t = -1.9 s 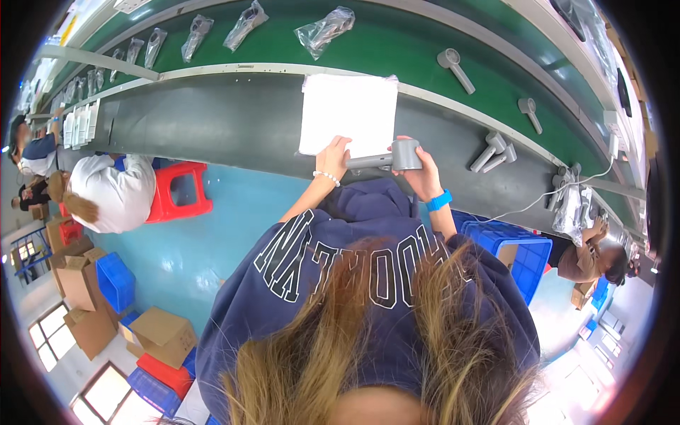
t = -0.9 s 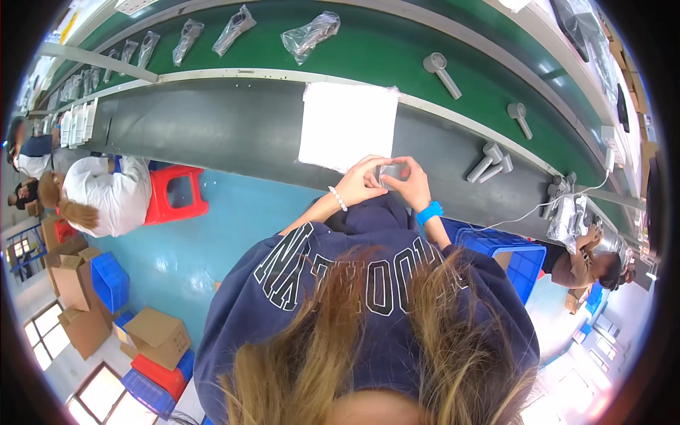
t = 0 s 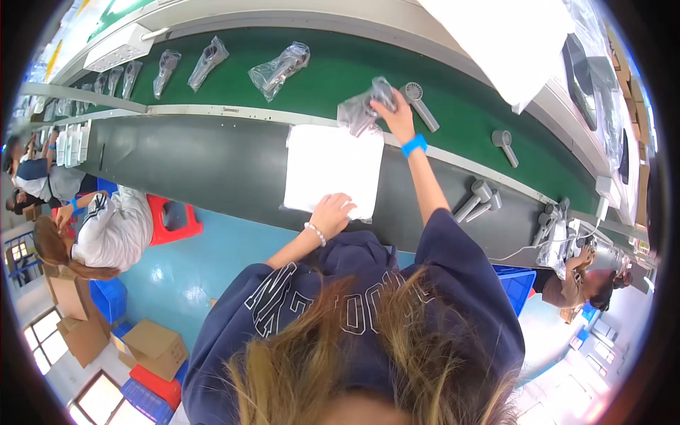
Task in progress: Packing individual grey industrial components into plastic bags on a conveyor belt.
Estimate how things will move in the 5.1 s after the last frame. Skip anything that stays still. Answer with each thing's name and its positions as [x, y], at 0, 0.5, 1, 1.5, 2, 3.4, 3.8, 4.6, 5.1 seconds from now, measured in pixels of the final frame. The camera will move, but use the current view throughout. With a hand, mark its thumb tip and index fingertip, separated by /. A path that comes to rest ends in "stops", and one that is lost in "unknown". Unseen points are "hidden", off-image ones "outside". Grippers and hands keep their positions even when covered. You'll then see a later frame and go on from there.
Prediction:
grey handheld fan housing: [371, 104] [302, 95] stops
grey handheld fan housing: [420, 104] [405, 97] [386, 92] [409, 122] [416, 168] [370, 241] [355, 245] [398, 133] [398, 133]
grey handheld fan housing: [505, 146] [505, 146] [505, 146] [505, 146] [505, 146] [505, 146] [505, 146] [458, 130] [455, 133]
clear plastic bag: [363, 108] [300, 98] stops
clear plastic bag: hidden hidden hidden hidden hidden [360, 252] [349, 254] [399, 137] [399, 137]
left hand: [345, 215]/[351, 205] [338, 229]/[336, 225] [341, 222]/[342, 218] [342, 206]/[345, 205] [336, 199]/[337, 195] [367, 238]/[378, 210] [369, 231]/[373, 198] [345, 226]/[348, 220] [343, 225]/[347, 220]
right hand: [371, 106]/[384, 91] [395, 88]/[414, 91] [380, 93]/[388, 83] [417, 119]/[421, 114] [435, 169]/[421, 160] [369, 221]/[382, 198] [363, 236]/[373, 195] [435, 100]/[451, 101] [438, 125]/[458, 123]

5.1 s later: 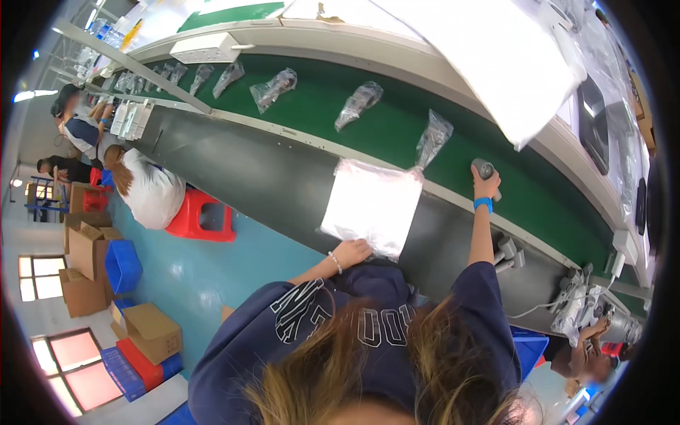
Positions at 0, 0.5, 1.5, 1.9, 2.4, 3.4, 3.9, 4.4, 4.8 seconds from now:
grey handheld fan housing: [487, 175] [494, 218] [410, 265] [401, 281] [419, 267] [411, 262] [410, 265] [411, 259] [418, 260]
clear plastic bag: hidden hidden hidden hidden [388, 242] [392, 244] [396, 244] [398, 240] [407, 248]
left hand: [365, 255]/[370, 250] [368, 246]/[374, 241] [375, 236]/[378, 231] [377, 243]/[381, 226] [379, 248]/[387, 235] [385, 248]/[395, 238] [393, 246]/[399, 233] [390, 247]/[399, 230] [401, 266]/[413, 243]
right hand: [473, 170]/[493, 169] [496, 218]/[498, 210] [433, 251]/[426, 241] [416, 261]/[414, 251] [419, 251]/[430, 244] [404, 252]/[420, 242] [401, 257]/[418, 246] [401, 258]/[420, 246] [424, 260]/[429, 248]

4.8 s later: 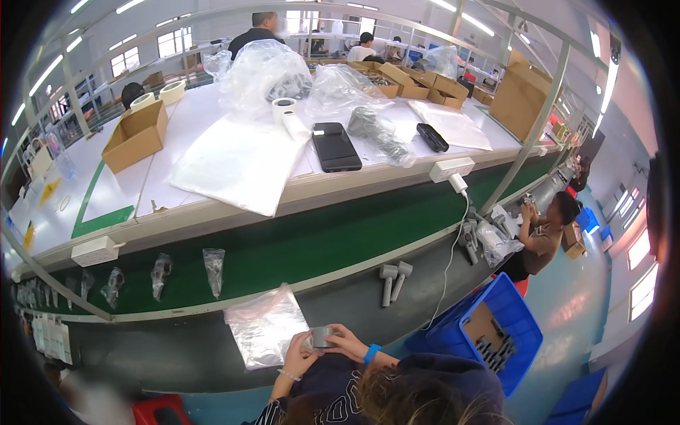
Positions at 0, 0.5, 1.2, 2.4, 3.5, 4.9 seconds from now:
grey handheld fan housing: [319, 338] [321, 337] [294, 263] [234, 266] stops
grey handheld fan housing: [388, 283] [388, 283] [388, 283] [373, 284] [327, 327] [317, 337]
clear plastic bag: [312, 340] [318, 338] [292, 268] [233, 268] stops
clear plastic bag: hidden hidden hidden hidden [293, 348] [312, 338]
left hand: [318, 354]/[312, 333] [326, 355]/[320, 332] [296, 338]/[292, 320] [288, 357]/[288, 353] [289, 352]/[290, 342] [322, 352]/[318, 331]
right hand: [328, 336]/[327, 327] [324, 346]/[320, 327] [288, 277]/[290, 259] [370, 287]/[366, 272] [337, 327]/[335, 311] [320, 344]/[316, 327]

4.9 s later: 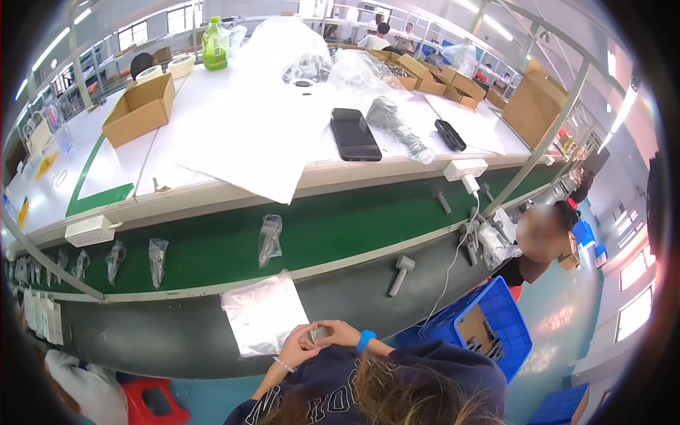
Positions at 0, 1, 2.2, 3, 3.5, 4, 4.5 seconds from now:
grey handheld fan housing: [318, 335] [297, 319] [247, 247] stops
grey handheld fan housing: [402, 273] [402, 273] [404, 281] [321, 331] [325, 333] [321, 335] [314, 336]
clear plastic bag: [313, 337] [295, 319] [248, 250] stops
left hand: [319, 349]/[316, 327] [290, 328]/[285, 306] [289, 356]/[290, 352] [289, 335]/[290, 330] [295, 340]/[290, 333] [296, 343]/[296, 338] [289, 337]/[286, 333]
right hand: [317, 340]/[312, 322] [299, 334]/[295, 306] [404, 272]/[412, 263] [337, 319]/[329, 313] [335, 329]/[336, 316] [327, 332]/[331, 318] [316, 338]/[321, 321]

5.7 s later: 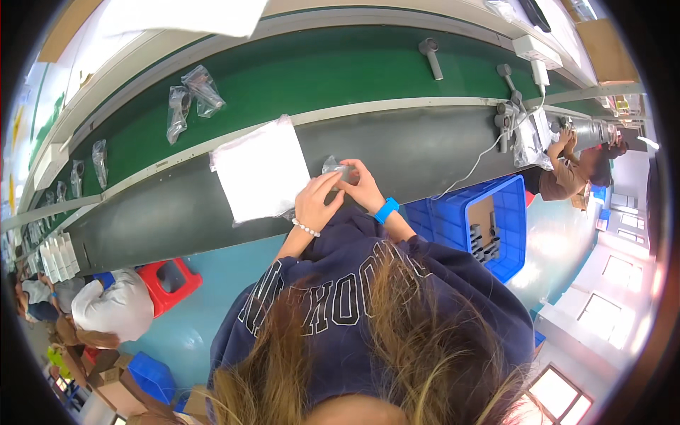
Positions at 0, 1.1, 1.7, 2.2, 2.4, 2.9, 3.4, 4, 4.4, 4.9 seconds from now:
grey handheld fan housing: [339, 173] [349, 126] [268, 73] stops
grey handheld fan housing: [431, 56] [431, 56] [431, 56] [390, 59] [374, 53] [400, 86] [413, 93] [355, 141] [327, 170] [312, 190]
clear plastic bag: [335, 170] [349, 117] [298, 68] stops
left hand: [339, 195]/[340, 174] [334, 128]/[337, 131] [291, 204]/[291, 191] [286, 224]/[285, 217] [286, 221]/[285, 213] [288, 217]/[287, 208] [284, 208]/[282, 203] [290, 195]/[290, 195] [305, 194]/[301, 174] [327, 201]/[320, 165]
right hand: [336, 184]/[342, 164] [346, 137]/[359, 116] [328, 82]/[325, 69] [391, 64]/[393, 52] [378, 67]/[382, 58] [391, 109]/[402, 103] [428, 101]/[418, 98] [384, 131]/[371, 131] [357, 158]/[349, 148] [342, 173]/[331, 163]

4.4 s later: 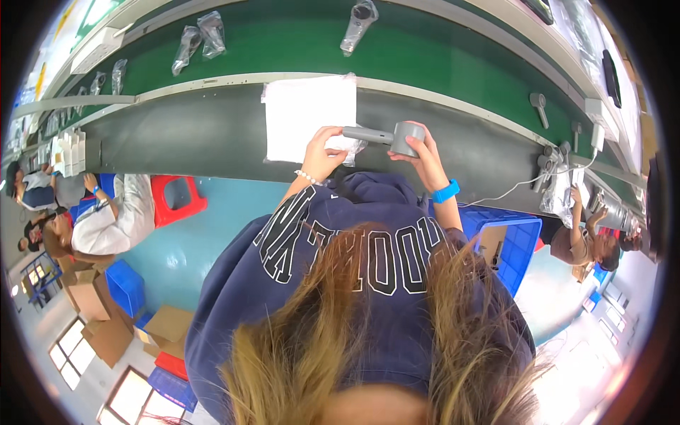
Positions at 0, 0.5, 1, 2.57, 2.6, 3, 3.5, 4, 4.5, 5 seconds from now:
grey handheld fan housing: [393, 138] [372, 152] [372, 144] [362, 118] [361, 118] [388, 66] [405, 61] [458, 59] stops
clear plastic bag: [342, 146] [359, 151] [368, 147] [362, 121] [362, 120] [386, 76] [401, 62] [455, 58] stops
left hand: [345, 153]/[347, 131] [366, 167]/[371, 130] [368, 170]/[385, 138] [362, 104]/[367, 86] [360, 104]/[366, 86] [335, 128]/[337, 118] [286, 165]/[290, 156] [426, 149]/[434, 144] [540, 216]/[542, 212] [523, 190]/[518, 177]
right hand: [411, 137]/[405, 124] [391, 146]/[382, 132] [378, 158]/[391, 139] [384, 118]/[376, 107] [381, 120]/[376, 106] [397, 57]/[392, 58] [426, 33]/[437, 33] [477, 192]/[472, 193] [559, 160]/[563, 160] [564, 156]/[571, 159]

